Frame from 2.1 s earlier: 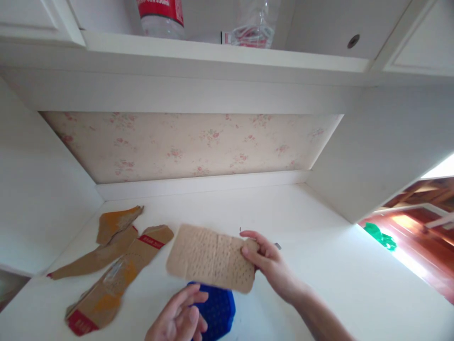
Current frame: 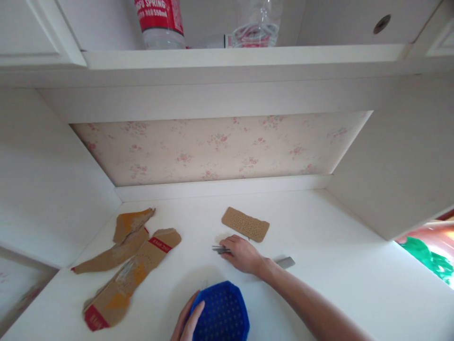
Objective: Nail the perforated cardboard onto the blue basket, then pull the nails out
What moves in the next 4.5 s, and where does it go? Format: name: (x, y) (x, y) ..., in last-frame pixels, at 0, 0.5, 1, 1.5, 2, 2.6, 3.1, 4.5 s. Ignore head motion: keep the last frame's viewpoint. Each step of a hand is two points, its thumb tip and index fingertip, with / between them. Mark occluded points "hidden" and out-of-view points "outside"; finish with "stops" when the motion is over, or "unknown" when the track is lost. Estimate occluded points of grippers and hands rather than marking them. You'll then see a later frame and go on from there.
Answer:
perforated cardboard piece: (245, 224) (245, 224) (245, 224) (245, 224) (245, 224) (245, 224) (245, 224) (224, 314)
right hand: (221, 256)/(220, 248) (223, 258)/(222, 252) (222, 258)/(221, 252) (220, 256)/(219, 247) (268, 288)/(278, 315) (247, 305)/(259, 333) (258, 238)/(261, 239) (228, 243)/(229, 247)

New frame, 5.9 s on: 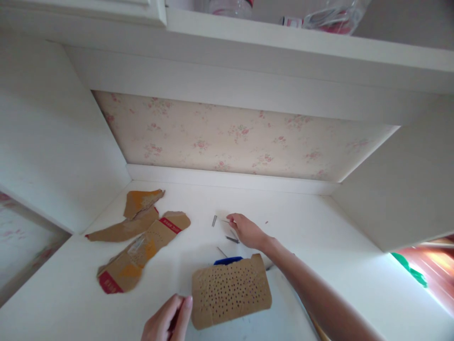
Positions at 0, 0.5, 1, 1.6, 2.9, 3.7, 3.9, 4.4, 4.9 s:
bunch of steel nails: (232, 238) (213, 227) (233, 238) stops
single steel nail: hidden hidden hidden hidden (258, 227) (245, 276) (240, 275) (232, 273) (244, 276)
right hand: (227, 229)/(225, 221) (215, 235)/(212, 229) (229, 234)/(228, 229) (236, 233)/(237, 230) (257, 228)/(254, 227) (250, 278)/(246, 290) (244, 274)/(242, 290) (238, 277)/(237, 294) (244, 284)/(238, 293)

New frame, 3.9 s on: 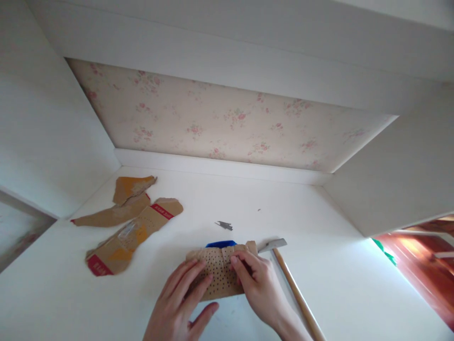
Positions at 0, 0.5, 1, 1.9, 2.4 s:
perforated cardboard piece: (221, 272) (220, 271) (224, 266) (231, 270) (231, 270)
wooden-handled hammer: (290, 278) (290, 278) (290, 278) (291, 271) (280, 262)
left hand: (209, 299)/(211, 276) (208, 300)/(211, 279) (231, 264)/(235, 260) (231, 267)/(235, 265) (230, 265)/(232, 265)
right hand: (234, 256)/(232, 271) (228, 259)/(226, 274) (234, 266)/(227, 274) (295, 281)/(291, 286) (264, 270)/(269, 280)

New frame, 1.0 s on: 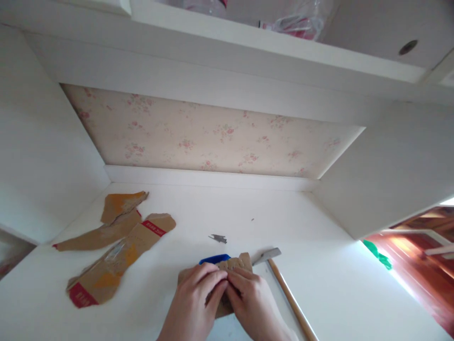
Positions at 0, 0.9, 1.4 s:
wooden-handled hammer: (284, 286) (286, 282) (274, 272)
right hand: (228, 281)/(221, 290) (290, 292)/(288, 297) (258, 283)/(265, 293)

